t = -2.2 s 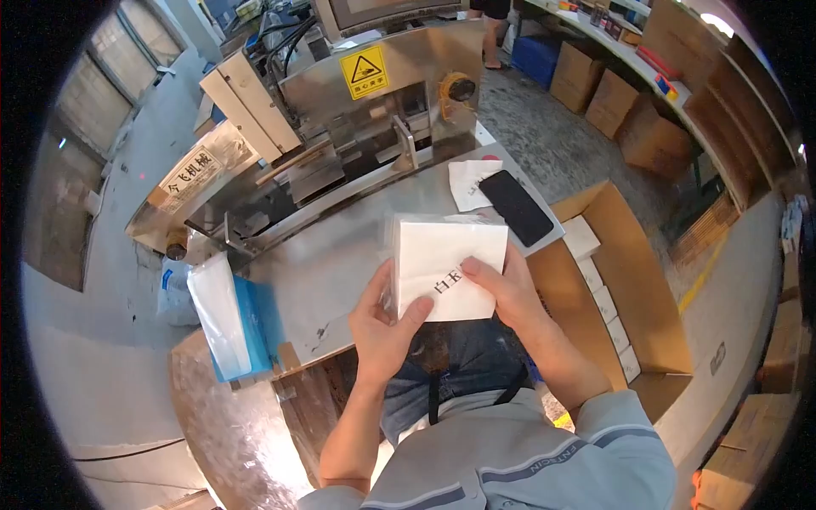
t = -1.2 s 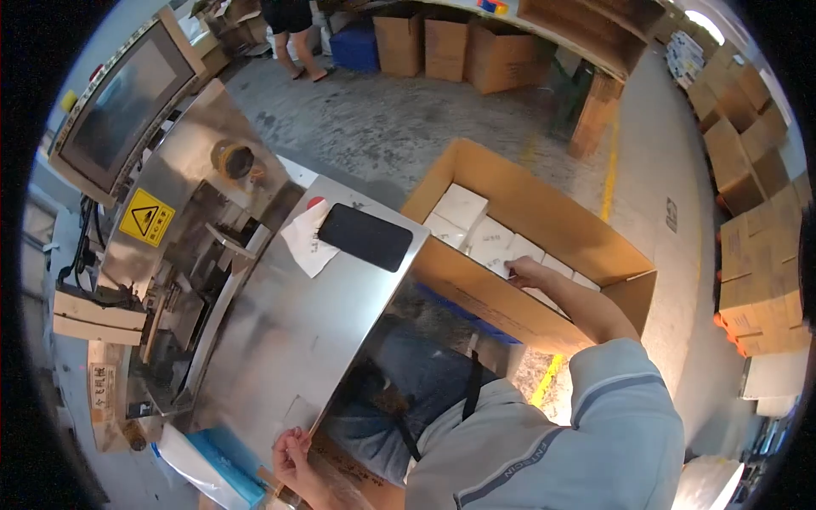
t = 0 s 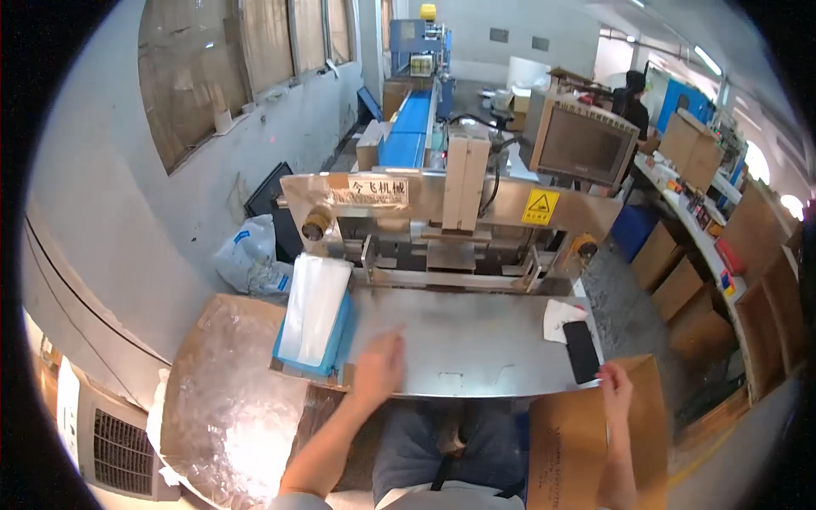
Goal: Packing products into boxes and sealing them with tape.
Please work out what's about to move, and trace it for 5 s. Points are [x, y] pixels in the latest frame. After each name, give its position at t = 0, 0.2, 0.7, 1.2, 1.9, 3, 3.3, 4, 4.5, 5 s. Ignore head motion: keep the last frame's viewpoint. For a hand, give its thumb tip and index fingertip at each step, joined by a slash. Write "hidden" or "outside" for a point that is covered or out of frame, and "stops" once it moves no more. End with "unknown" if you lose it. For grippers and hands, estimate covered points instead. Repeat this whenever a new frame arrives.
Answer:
left hand: [408, 349]/[404, 332] [444, 369]/[432, 346] stops
right hand: [606, 376]/[608, 367] [565, 385]/[571, 371] [519, 406]/[532, 385] [513, 417]/[530, 386] [509, 409]/[528, 378] [508, 372]/[520, 355] [510, 370]/[522, 355] [511, 370]/[522, 356] [505, 377]/[517, 359] [498, 387]/[507, 368]

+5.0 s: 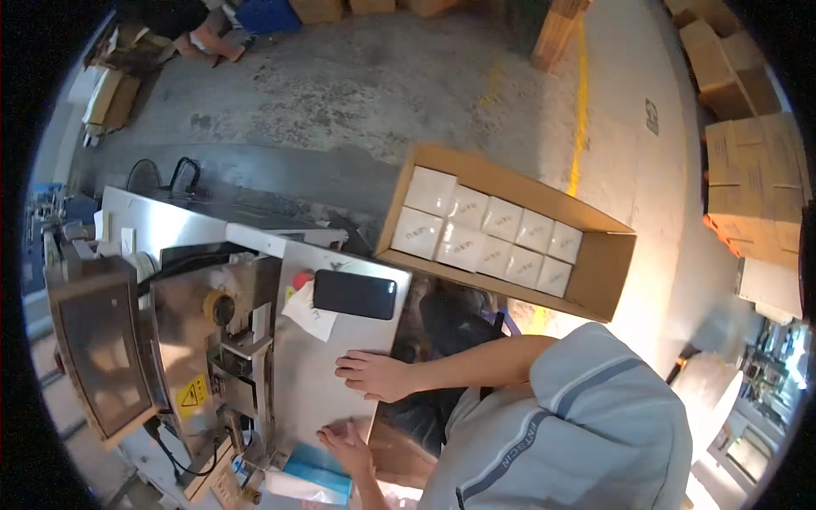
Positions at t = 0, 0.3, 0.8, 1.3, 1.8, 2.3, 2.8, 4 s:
left hand: [354, 427]/[328, 429] [351, 421]/[331, 424] [353, 423]/[331, 426] [576, 427]/[566, 424] [632, 389]/[622, 386] [613, 386]/[603, 383] [637, 332]/[623, 329] [628, 53]/[621, 53]
right hand: [370, 400]/[352, 381] [431, 389]/[428, 382] [512, 366]/[510, 358] [579, 349]/[581, 339] [627, 298]/[625, 293] [658, 292]/[653, 287] [683, 268]/[680, 269] [679, 150]/[679, 153]

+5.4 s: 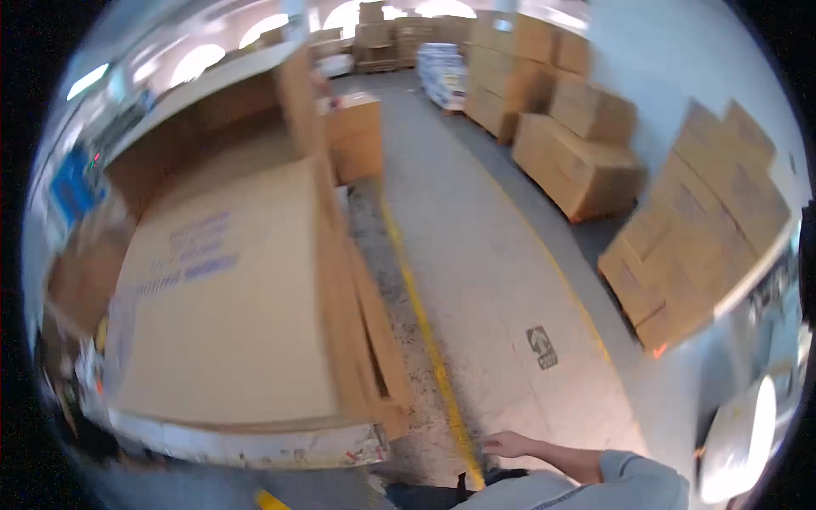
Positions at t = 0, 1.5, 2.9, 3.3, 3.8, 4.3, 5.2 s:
orange and blue tape dispenser: [270, 501] [529, 280] [481, 282] [467, 267] [445, 292] [444, 296] [456, 299]
brown cardboard box: hidden [380, 326] [472, 338] [473, 333] [471, 366] [471, 367] [464, 369]
left hand: outside/[276, 505] [401, 364]/[374, 367] [511, 377]/[500, 388] [517, 417]/[517, 421] [482, 405]/[474, 422] [501, 387]/[486, 409] [470, 399]/[460, 405]
right hand: [488, 453]/[486, 445] [538, 290]/[532, 277] [469, 277]/[470, 277] [462, 271]/[459, 271] [460, 311]/[446, 303] [459, 314]/[443, 305] [463, 311]/[458, 306]

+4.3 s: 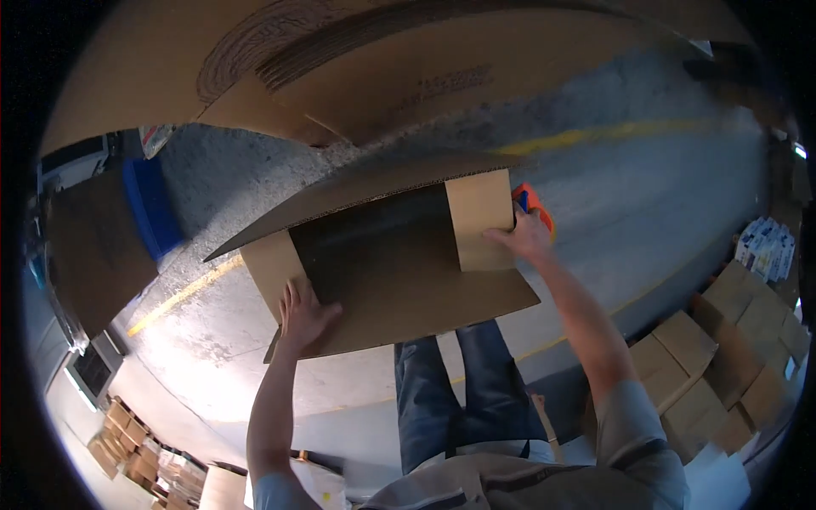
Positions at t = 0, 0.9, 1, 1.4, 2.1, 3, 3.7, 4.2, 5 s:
orange and blue tape dispenser: [532, 212] [523, 232] [524, 232] [517, 235] [522, 197] [416, 264] [360, 281] [295, 298] [489, 251]
brown cardboard box: [383, 255] [372, 245] [376, 242] [372, 247] [362, 255] [362, 255] [325, 266] [329, 264] [381, 249]
left hand: [342, 307]/[311, 278] [303, 263]/[289, 246] [256, 232]/[234, 215] [288, 280]/[265, 264] [275, 284]/[249, 295] [315, 268]/[279, 275] [312, 279]/[317, 277] [264, 280]/[267, 278] [256, 282]/[274, 284]
right hand: [493, 237]/[516, 204] [499, 244]/[510, 232] [500, 244]/[513, 229] [492, 242]/[504, 229] [500, 220]/[510, 208] [451, 286]/[420, 260] [398, 295]/[359, 286] [325, 310]/[293, 302] [527, 274]/[487, 261]

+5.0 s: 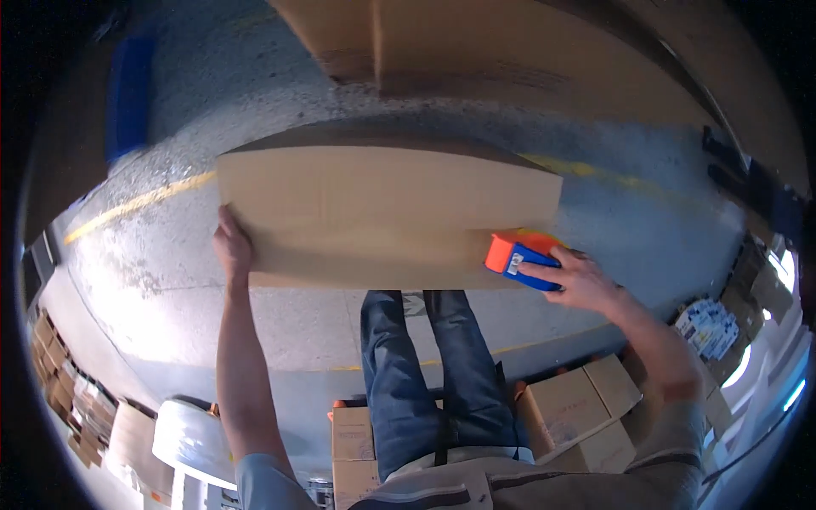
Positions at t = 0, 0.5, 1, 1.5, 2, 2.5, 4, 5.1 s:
orange and blue tape dispenser: [524, 259] [593, 255] [562, 229] [549, 228] [528, 231] [516, 202] hidden [520, 387]
brown cardboard box: [386, 214] [391, 220] [392, 211] [433, 208] [439, 197] [367, 183] hidden hidden
left hand: [226, 209]/[245, 217] [222, 210]/[237, 220] [225, 205]/[223, 204] [509, 262]/[529, 237] [519, 261]/[514, 228] [222, 212]/[217, 212] unknown
right hand: [552, 293]/[525, 269] [612, 287]/[593, 263] [572, 256]/[554, 233] [552, 252]/[542, 243] [520, 253]/[516, 235] [512, 234]/[513, 225] unknown

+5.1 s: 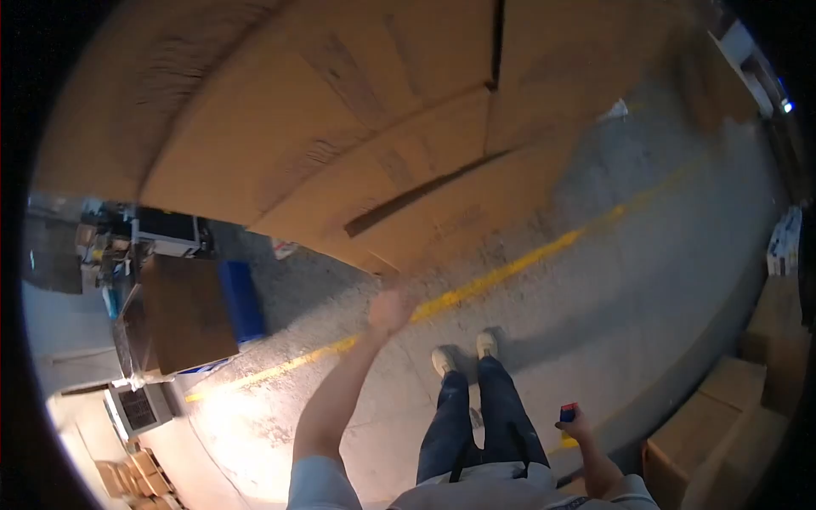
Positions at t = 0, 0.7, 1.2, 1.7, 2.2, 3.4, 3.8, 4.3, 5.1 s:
orange and blue tape dispenser: [567, 422] [562, 410] [553, 385] [541, 332] [554, 342] [530, 303] [532, 301] [531, 312] [517, 284]
brown cardboard box: hidden [464, 215] [488, 271] [461, 327] [455, 332] [428, 346] [428, 333] [433, 335] [417, 337]
left hand: [414, 293]/[404, 272] [408, 257]/[391, 234] [430, 330]/[431, 318] [385, 388]/[377, 377] [364, 388]/[361, 377] [391, 377]/[381, 365] [395, 383]/[379, 354] [364, 329]/[349, 315] [360, 358]/[345, 366]
right hand: [558, 424]/[573, 405] [557, 416]/[571, 397] [550, 399]/[552, 384] [544, 316]/[543, 319] [553, 325]/[554, 322] [506, 327]/[521, 306] [507, 322]/[519, 310] [516, 314]/[526, 318] [508, 303]/[514, 285]

